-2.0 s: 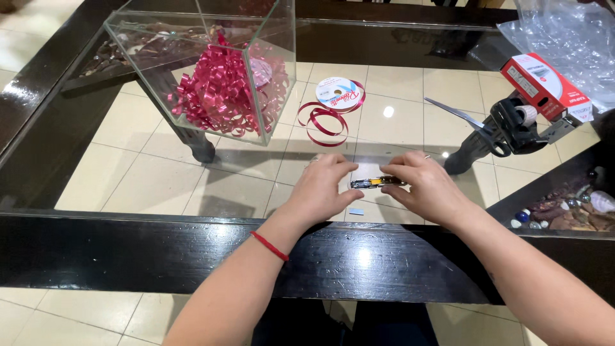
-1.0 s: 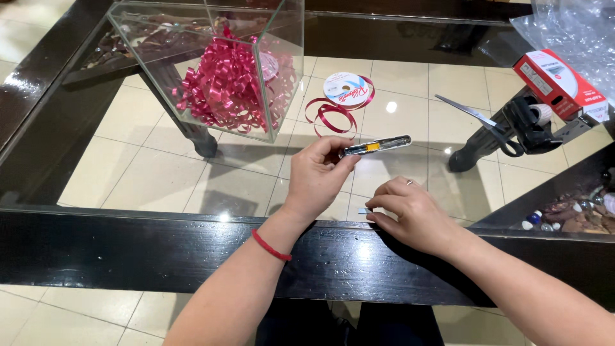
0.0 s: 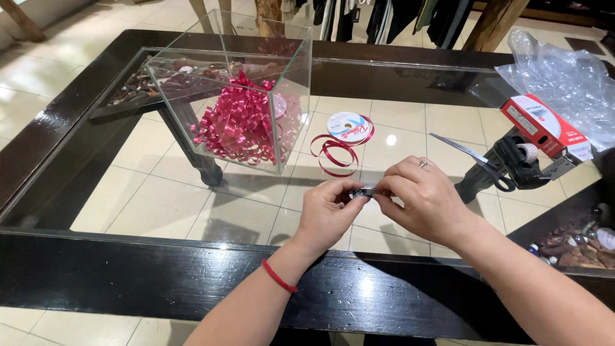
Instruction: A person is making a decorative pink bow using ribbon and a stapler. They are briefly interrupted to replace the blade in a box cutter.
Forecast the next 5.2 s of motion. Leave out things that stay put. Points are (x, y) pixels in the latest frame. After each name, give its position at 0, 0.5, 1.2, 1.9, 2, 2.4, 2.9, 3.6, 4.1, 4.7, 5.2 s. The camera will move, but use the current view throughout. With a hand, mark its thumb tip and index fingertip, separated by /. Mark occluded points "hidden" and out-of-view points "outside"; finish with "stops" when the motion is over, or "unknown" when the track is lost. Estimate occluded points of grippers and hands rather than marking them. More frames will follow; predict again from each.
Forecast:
small white and metal stapler: (367, 192) (367, 193) (363, 192) (375, 187) (376, 186) (379, 186) (376, 187) (380, 187) (379, 184) (376, 185) (382, 190)
right hand: (381, 188)/(385, 192) (380, 189)/(386, 191) (379, 188)/(383, 190) (390, 185)/(387, 182) (396, 186)/(392, 184) (389, 195)/(383, 191) (380, 199)/(373, 192) (377, 202)/(374, 193) (378, 201)/(375, 190) (373, 200)/(368, 191) (392, 194)/(383, 179)

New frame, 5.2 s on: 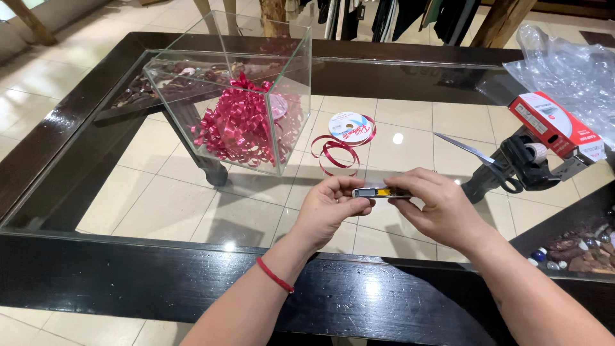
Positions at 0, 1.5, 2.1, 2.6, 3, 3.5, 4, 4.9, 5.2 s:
small white and metal stapler: (382, 192) (376, 172) (372, 174) (370, 172) (378, 184) (379, 190) (381, 191) (382, 191) (375, 195)
strip of staples: (365, 192) (358, 183) (356, 185) (355, 183) (361, 188) (362, 190) (364, 192) (364, 192) (368, 195)
left hand: (369, 201)/(364, 183) (357, 190)/(353, 177) (353, 190)/(354, 181) (351, 189)/(351, 179) (358, 194)/(359, 179) (357, 193)/(359, 179) (359, 195)/(361, 183) (361, 197)/(359, 185) (365, 200)/(363, 186)
right hand: (393, 196)/(383, 182) (394, 186)/(387, 177) (375, 197)/(366, 183) (373, 193)/(362, 180) (392, 187)/(387, 163) (398, 195)/(389, 180) (398, 197)/(390, 181) (391, 199)/(384, 178) (389, 200)/(379, 194)

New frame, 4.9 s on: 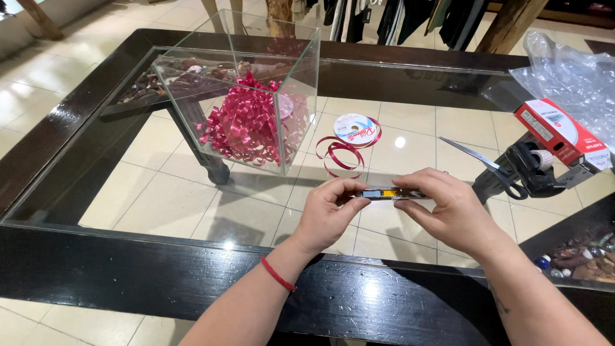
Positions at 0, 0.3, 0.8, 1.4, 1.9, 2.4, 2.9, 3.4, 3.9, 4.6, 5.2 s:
small white and metal stapler: (389, 193) (382, 196) (373, 201) (374, 200) (374, 200) (385, 201) (380, 200) (370, 216) (370, 207) (362, 211) (366, 220)
left hand: (368, 199)/(366, 186) (372, 202)/(370, 188) (374, 206)/(374, 194) (374, 204)/(374, 192) (374, 203)/(374, 192) (374, 204)/(374, 192) (361, 192)/(359, 173) (367, 196)/(369, 177) (377, 208)/(377, 198) (375, 189)/(379, 179) (369, 195)/(377, 181)
right hand: (399, 201)/(392, 180) (396, 202)/(387, 196) (398, 207)/(376, 202) (398, 207)/(378, 202) (398, 206)/(377, 201) (397, 208)/(383, 198) (383, 216)/(381, 193) (384, 215)/(380, 203) (388, 200)/(373, 206) (383, 200)/(374, 193) (368, 220)/(369, 228)

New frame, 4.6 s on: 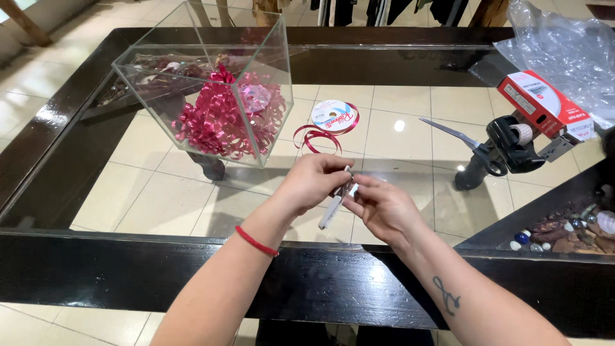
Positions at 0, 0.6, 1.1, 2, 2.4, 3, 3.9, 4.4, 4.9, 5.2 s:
small white and metal stapler: (338, 197) (341, 206) (343, 203) (210, 186) (219, 172) (297, 182) (308, 183) (313, 192) (308, 195) (307, 197)
left hand: (347, 175)/(352, 164) (339, 181)/(348, 166) (335, 177)/(344, 162) (184, 197)/(199, 183) (154, 187)/(188, 178) (102, 145)/(165, 153) (262, 180)/(267, 166) (149, 201)/(179, 180) (182, 186)/(188, 172) (260, 205)/(263, 175)
right hand: (359, 185)/(351, 178) (345, 205)/(347, 213) (352, 207)/(352, 213) (224, 189)/(218, 179) (236, 178)/(230, 168) (309, 178)/(305, 187) (318, 176)/(315, 190) (324, 183)/(325, 202) (318, 185)/(309, 199) (319, 187)/(310, 202)

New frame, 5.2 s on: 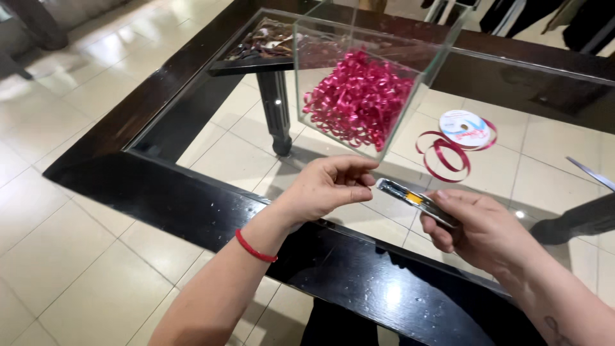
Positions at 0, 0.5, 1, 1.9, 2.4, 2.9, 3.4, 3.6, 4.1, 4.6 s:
small white and metal stapler: (415, 200) (446, 196) (454, 163) (445, 177) (428, 178) (424, 177) (428, 178) (431, 179) (427, 175) (452, 175)
strip of staples: (451, 222) (451, 222) (451, 222) (455, 192) (437, 178) (433, 178) (433, 177) (432, 177) (421, 175) (423, 171)
left hand: (370, 197)/(379, 165) (416, 187)/(419, 169) (421, 164)/(420, 147) (421, 182)/(421, 164) (422, 183)/(423, 164) (420, 182)/(422, 164) (422, 181)/(421, 164) (423, 182)/(423, 164) (423, 183)/(424, 166) (420, 179)/(421, 163)
right hand: (435, 194)/(417, 206) (486, 190)/(455, 194) (459, 222)/(457, 208) (470, 195)/(469, 195) (455, 177)/(452, 178) (451, 175)/(449, 179) (453, 179)/(449, 176) (457, 188)/(451, 183) (437, 197)/(428, 181) (495, 191)/(494, 167)

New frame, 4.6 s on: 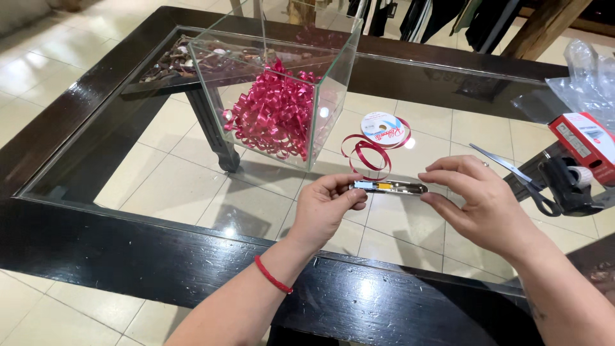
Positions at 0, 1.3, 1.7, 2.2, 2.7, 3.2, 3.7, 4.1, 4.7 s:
small white and metal stapler: (388, 186) (385, 181) (376, 183) (367, 187) (376, 193) (379, 195) (376, 185) (351, 179) (392, 158)
left hand: (362, 193)/(362, 177) (365, 192)/(362, 177) (363, 191)/(362, 176) (367, 194)/(365, 180) (362, 195)/(365, 180) (372, 204)/(368, 182) (340, 167)/(359, 179) (311, 169)/(341, 179) (301, 163)/(334, 170)
right hand: (424, 197)/(421, 176) (405, 185)/(401, 163) (391, 185)/(382, 169) (376, 190)/(366, 178) (377, 194)/(369, 182) (373, 205)/(375, 186) (371, 191)/(371, 177) (348, 181)/(345, 168) (405, 150)/(388, 152)

